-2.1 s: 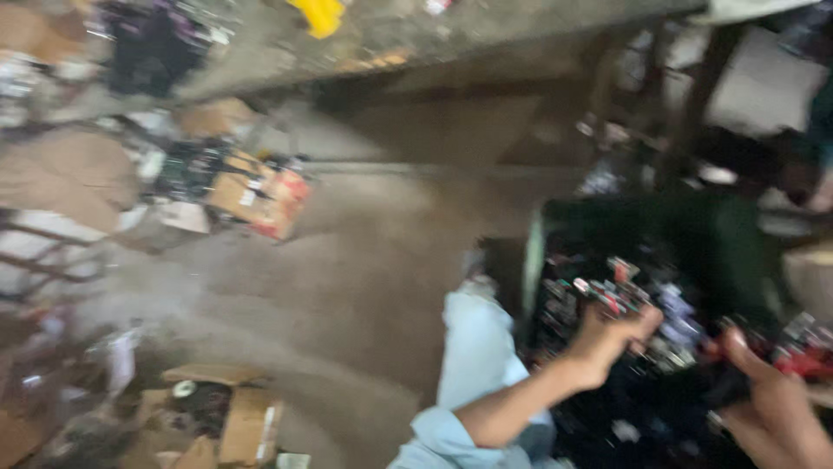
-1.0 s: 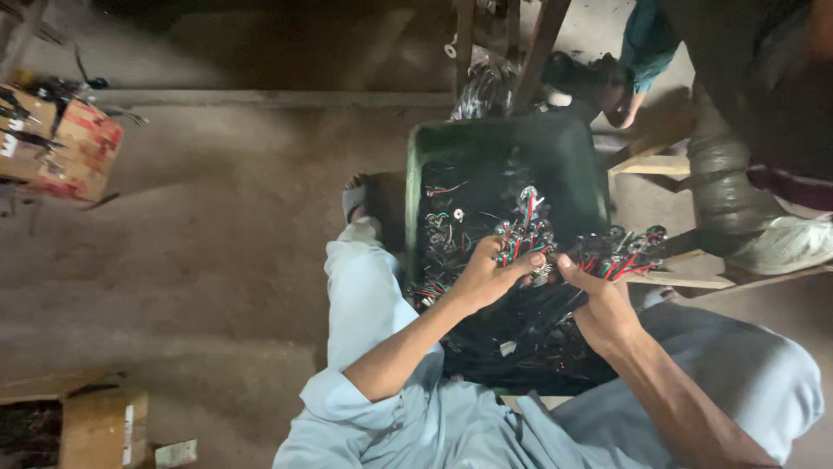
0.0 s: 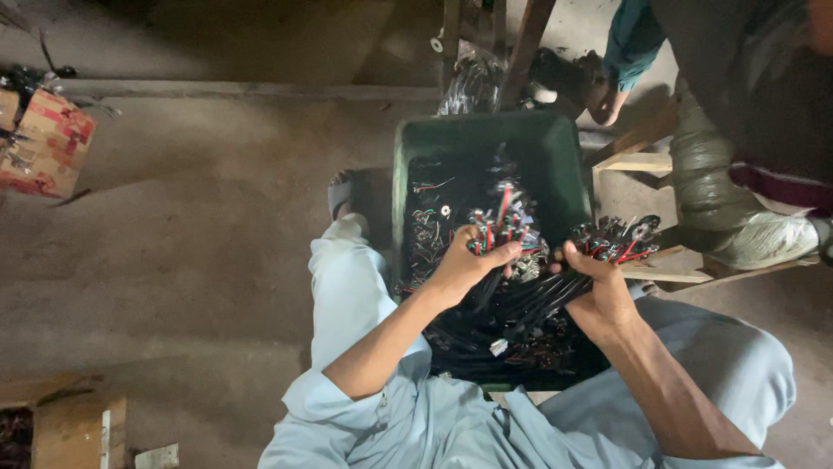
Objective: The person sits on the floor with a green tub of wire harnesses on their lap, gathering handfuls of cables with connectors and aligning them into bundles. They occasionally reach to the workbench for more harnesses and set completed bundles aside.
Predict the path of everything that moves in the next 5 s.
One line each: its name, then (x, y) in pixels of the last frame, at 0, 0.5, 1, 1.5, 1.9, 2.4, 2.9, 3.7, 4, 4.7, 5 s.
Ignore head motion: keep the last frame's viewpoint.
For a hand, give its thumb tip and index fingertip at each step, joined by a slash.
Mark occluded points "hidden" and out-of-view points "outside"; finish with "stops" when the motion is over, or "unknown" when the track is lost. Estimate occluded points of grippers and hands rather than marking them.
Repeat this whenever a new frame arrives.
black wire harness bundle with white connectors: (586, 267) (568, 271) (580, 272) (575, 276) (574, 274) (568, 274) (574, 271) (580, 273) (577, 272) (578, 276) (585, 272)
left hand: (519, 248)/(518, 251) (525, 254)/(523, 246) (520, 248)/(515, 235) (526, 257)/(516, 246) (520, 259)/(518, 243) (513, 260)/(512, 246) (512, 252)/(509, 243) (509, 246)/(509, 246) (514, 251)/(511, 240) (528, 263)/(510, 242) (527, 265)/(515, 249)
right hand: (570, 247)/(570, 249) (542, 262)/(546, 258) (561, 260)/(554, 252) (551, 258)/(558, 251) (550, 261)/(552, 253) (547, 271)/(556, 249) (546, 255)/(552, 246) (540, 265)/(561, 254) (538, 268)/(554, 252) (548, 266)/(554, 254) (553, 268)/(559, 256)

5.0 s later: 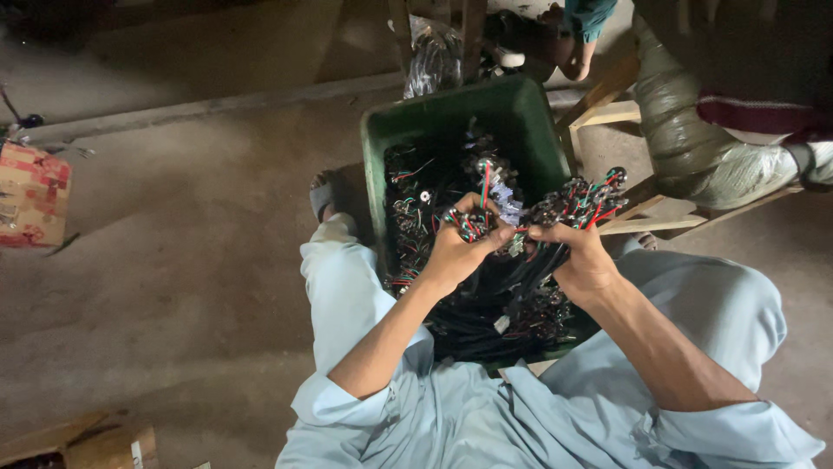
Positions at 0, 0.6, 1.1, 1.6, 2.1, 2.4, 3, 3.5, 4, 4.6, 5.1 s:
black wire harness bundle with white connectors: (568, 229) (565, 229) (574, 224) (563, 226) (551, 229) (551, 231) (554, 229) (549, 232) (536, 232) (520, 241) (530, 238)
small bunch of black wire harnesses: (472, 225) (477, 227) (486, 242) (468, 224) (455, 225) (456, 224) (456, 230) (456, 230) (454, 236) (463, 249) (455, 245)
left hand: (510, 232)/(496, 219) (509, 235)/(515, 217) (515, 244)/(522, 233) (501, 230)/(497, 215) (493, 225)/(493, 212) (495, 225)/(488, 216) (498, 232)/(488, 219) (485, 231)/(481, 220) (463, 208)/(480, 208) (452, 195)/(504, 194) (438, 191)/(492, 182)
right hand: (536, 231)/(540, 218) (529, 223)/(539, 209) (538, 215)/(539, 210) (521, 233)/(536, 217) (506, 238)/(521, 216) (503, 244)/(518, 221) (515, 230)/(531, 215) (500, 240)/(516, 221) (487, 239)/(496, 218) (482, 251)/(494, 225) (488, 251)/(506, 219)

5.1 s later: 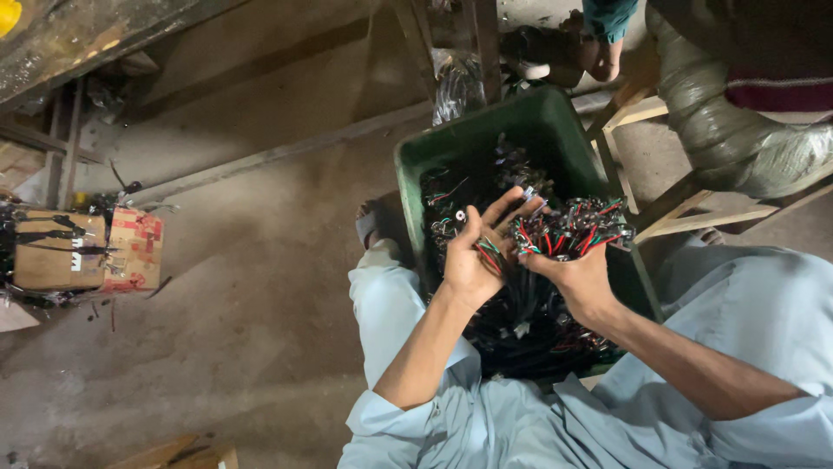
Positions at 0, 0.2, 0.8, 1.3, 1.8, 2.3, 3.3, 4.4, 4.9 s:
black wire harness bundle with white connectors: (566, 242) (548, 257) (576, 232) (472, 207) (547, 277) (422, 231) (339, 252) (357, 256) (360, 254)
black wire harness bundle with clear connectors: hidden hidden hidden hidden hidden (547, 301) (509, 306) (640, 260) (528, 318)
left hand: (466, 206)/(519, 192) (488, 209)/(527, 211) (570, 300)/(547, 212) (492, 235)/(468, 212) (533, 309)/(543, 273) (423, 220)/(418, 191) (331, 239)/(321, 224) (343, 236)/(336, 223) (349, 236)/(344, 224)
right hand: (524, 260)/(539, 227) (507, 276)/(519, 245) (542, 238)/(554, 214) (568, 227)/(580, 193) (653, 183)/(666, 175) (553, 337)/(533, 311) (554, 336)/(532, 290) (652, 273)/(678, 240) (593, 326)/(588, 304)

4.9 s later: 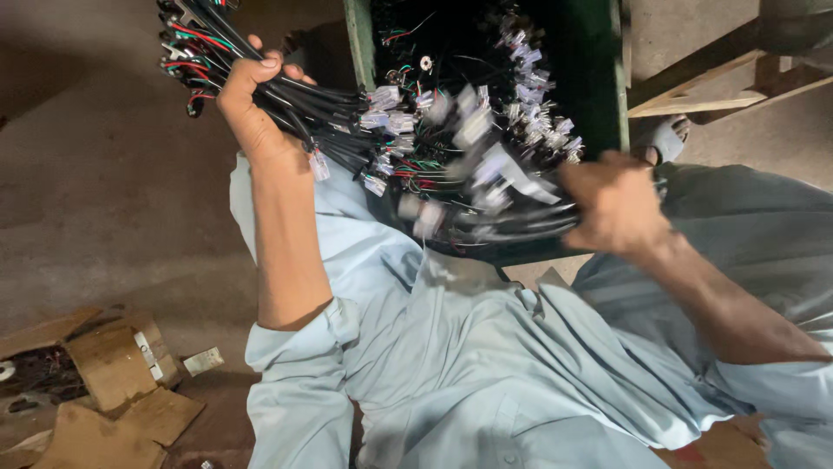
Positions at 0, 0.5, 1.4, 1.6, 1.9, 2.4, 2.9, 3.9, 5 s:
black wire harness bundle with white connectors: (284, 98) (285, 103) (274, 105) (275, 101) (290, 97) (388, 70) (441, 87) (582, 69) (490, 168)
black wire harness bundle with clear connectors: (547, 215) (536, 217) (583, 184) (550, 204) (493, 213) (501, 217) stops
left hand: (264, 63)/(253, 42) (258, 69)/(249, 54) (239, 70)/(239, 74) (246, 65)/(244, 66) (260, 51)/(251, 44) (419, 89)/(400, 67) (472, 89)/(463, 57) (564, 200)/(548, 137) (488, 198)/(456, 148)
right hand: (575, 218)/(579, 192) (551, 234)/(531, 209) (585, 165)/(587, 159) (519, 224)/(527, 205) (492, 213)/(499, 209) (481, 231)/(482, 230) (496, 243)/(496, 244) (586, 109)/(579, 48) (488, 192)/(501, 139)

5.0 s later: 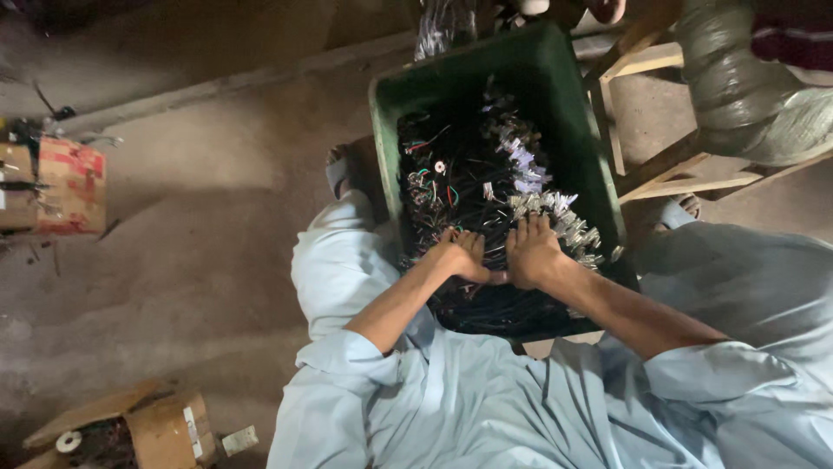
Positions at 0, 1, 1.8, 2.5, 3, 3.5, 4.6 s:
single black harness with purple connector: hidden hidden hidden hidden hidden (458, 214) (425, 186)
left hand: (508, 280)/(477, 236) (501, 247)/(506, 239) (451, 132)/(447, 107) (479, 214)/(454, 146) (491, 228)/(469, 202) (472, 223)/(462, 217) (425, 180)/(431, 192)
right hand: (505, 275)/(515, 228) (572, 245)/(563, 189) (602, 262)/(587, 203) (581, 262)/(568, 204) (577, 248)/(567, 205) (567, 240)/(575, 211) (478, 251)/(481, 210)

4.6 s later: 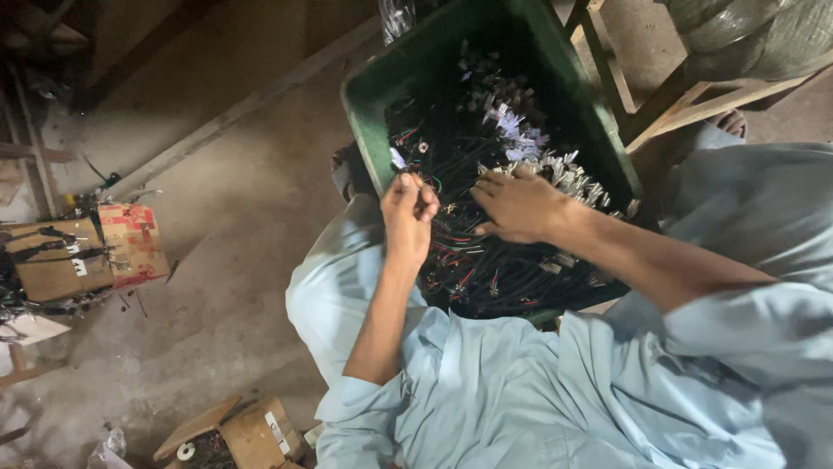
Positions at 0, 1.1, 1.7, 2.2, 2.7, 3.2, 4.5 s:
single black harness with purple connector: (409, 180) (442, 122) hidden hidden hidden hidden hidden
black wire harness bundle with purple connectors: (469, 146) (469, 146) (464, 152) (467, 155) (396, 136) (348, 135) (312, 174)
few black harnesses with purple connectors: hidden hidden hidden hidden (479, 148) (466, 116) (477, 165)
left hand: (407, 173)/(417, 184) (426, 159)/(433, 144) (472, 188)/(456, 138) (470, 176)/(457, 153) (410, 132)/(384, 112) (373, 135)/(358, 112) (293, 159)/(298, 137)
right hand: (480, 232)/(476, 189) (496, 299)/(465, 258) (505, 299)/(472, 265) (501, 289)/(480, 265) (514, 272)/(498, 251) (492, 131)/(478, 97) (458, 150)/(466, 193)

